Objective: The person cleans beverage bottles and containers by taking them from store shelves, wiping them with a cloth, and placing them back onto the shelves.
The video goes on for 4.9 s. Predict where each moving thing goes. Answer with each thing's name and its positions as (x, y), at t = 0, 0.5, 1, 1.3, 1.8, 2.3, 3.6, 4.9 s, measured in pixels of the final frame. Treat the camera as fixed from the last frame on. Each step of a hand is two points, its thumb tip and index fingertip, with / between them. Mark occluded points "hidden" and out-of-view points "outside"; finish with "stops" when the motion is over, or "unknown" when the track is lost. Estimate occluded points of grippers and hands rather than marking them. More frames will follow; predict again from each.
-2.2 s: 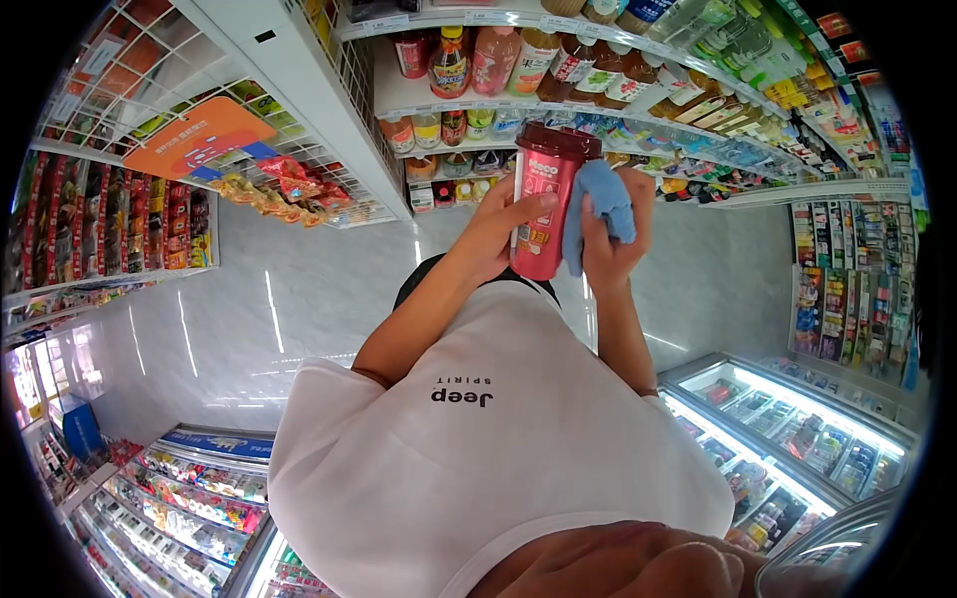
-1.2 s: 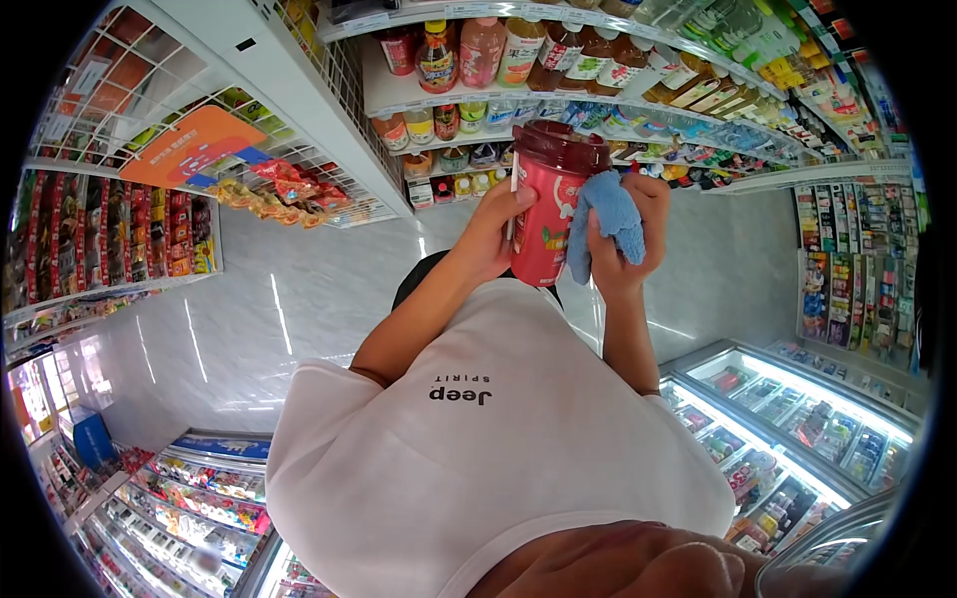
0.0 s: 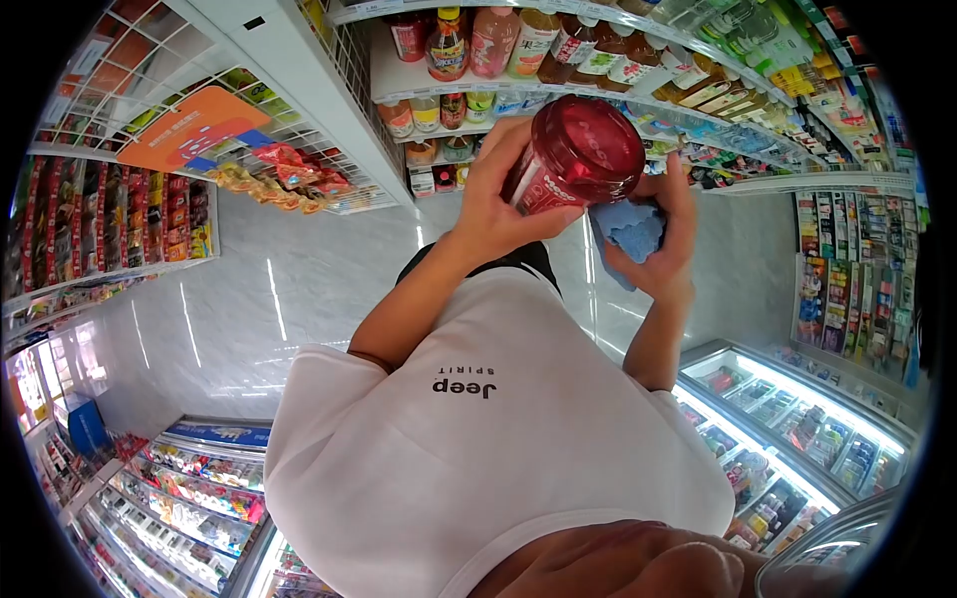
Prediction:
pink Meco drink cup with dark red lid: (570, 160) (572, 161) (564, 156) (540, 159) (534, 159) (537, 165) (524, 142) (454, 134)
blue cleaning cloth: (627, 232) (622, 231) (610, 235) (620, 235) (583, 226) (644, 172) (651, 199) (605, 196)
left hand: (576, 213)/(557, 123) (581, 213)/(559, 123) (566, 190)/(515, 80) (508, 151)/(545, 101) (474, 121)/(544, 112) (482, 126)/(558, 121) (491, 126)/(544, 104) (456, 123)/(443, 99)
right hand: (607, 229)/(663, 149) (604, 228)/(639, 145) (592, 246)/(626, 144) (596, 235)/(647, 170) (560, 232)/(587, 190) (640, 160)/(652, 142) (640, 192)/(669, 172) (596, 189)/(603, 174)

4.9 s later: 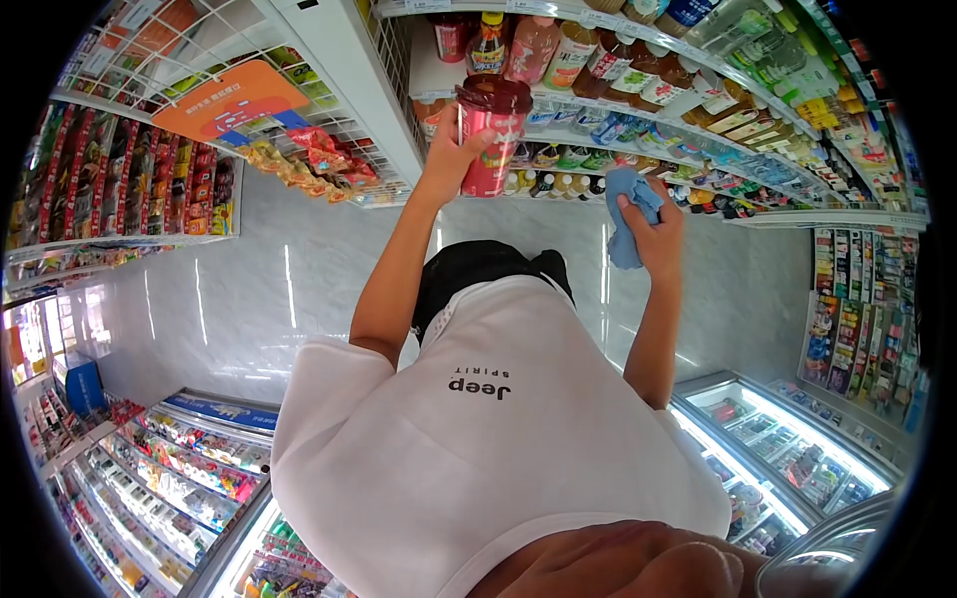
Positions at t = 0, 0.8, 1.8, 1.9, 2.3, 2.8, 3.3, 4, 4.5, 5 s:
pink Meco drink cup with dark red lid: (489, 135) (477, 139) (440, 53) stops
blue cleaning cloth: (630, 209) (613, 242) (612, 258) (612, 260) (612, 264) (603, 261) stops
left hand: (492, 124)/(481, 100) (492, 143)/(483, 125) (466, 71)/(420, 45) (463, 67)/(420, 41) (459, 66)/(423, 40) (461, 71)/(430, 45) (460, 67)/(435, 49) (456, 74)/(425, 51) (457, 80)/(419, 57) (508, 102)/(473, 66)
right hand: (621, 201)/(629, 188) (611, 225)/(613, 225) (612, 242)/(613, 241) (611, 244)/(612, 244) (613, 248)/(614, 249) (603, 246)/(605, 246) (600, 249)/(602, 249) stops

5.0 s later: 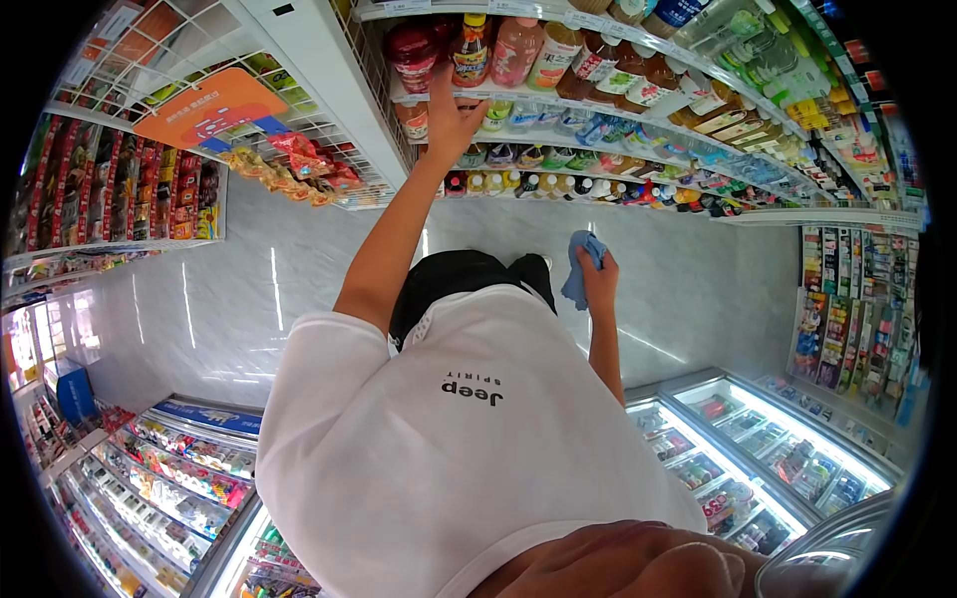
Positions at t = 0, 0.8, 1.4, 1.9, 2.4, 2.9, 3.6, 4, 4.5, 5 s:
blue cleaning cloth: (582, 265) (582, 278) (586, 276) (630, 235) (617, 227) (630, 185) (644, 211) (555, 268) (631, 198) (564, 263)
iced tea bottle with yellow cap: (471, 52) (471, 52) (476, 82) (533, 172) (563, 204) (579, 218) (591, 215) (561, 186) (576, 222) (557, 184)
left hand: (490, 104)/(455, 69) (489, 72)/(447, 44) (494, 103)/(460, 65) (487, 185)/(526, 166) (523, 201)/(564, 183) (555, 225)/(556, 183) (569, 204)/(574, 186) (531, 177)/(567, 180) (563, 233)/(564, 193) (525, 173)/(542, 155)
right hand: (580, 247)/(582, 247) (583, 262)/(584, 262) (586, 260)/(586, 262) (633, 223)/(639, 210) (598, 235)/(618, 210) (607, 192)/(635, 158) (620, 209)/(648, 188) (541, 281)/(552, 248) (611, 203)/(634, 176) (557, 275)/(564, 241)

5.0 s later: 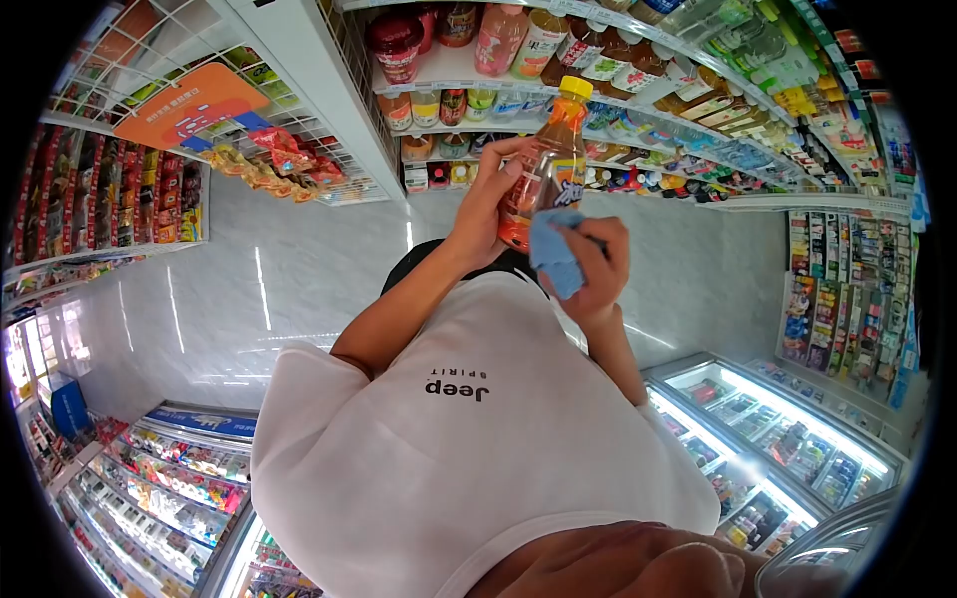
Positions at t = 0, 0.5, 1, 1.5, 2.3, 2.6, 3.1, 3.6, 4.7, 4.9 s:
blue cleaning cloth: (555, 250) (561, 221) (628, 205) (532, 253) (536, 243) (557, 251) (593, 190) (589, 248) (647, 195) (590, 233)
iced tea bottle with yellow cap: (546, 170) (549, 182) (572, 206) (551, 170) (551, 174) (556, 172) (564, 199) (543, 180) (554, 211) (548, 223)
left hand: (513, 159)/(529, 142) (513, 163)/(546, 150) (566, 213)/(570, 151) (527, 158)/(541, 138) (524, 163)/(547, 140) (545, 170)/(547, 141) (546, 171)/(557, 156) (535, 149)/(557, 165) (562, 242)/(559, 165) (549, 258)/(558, 181)
right hand: (548, 262)/(555, 227) (549, 238)/(563, 200) (603, 208)/(632, 179) (533, 263)/(535, 231) (530, 256)/(536, 227) (543, 264)/(557, 226) (578, 203)/(598, 174) (571, 246)/(589, 223) (643, 186)/(660, 168) (559, 251)/(582, 214)

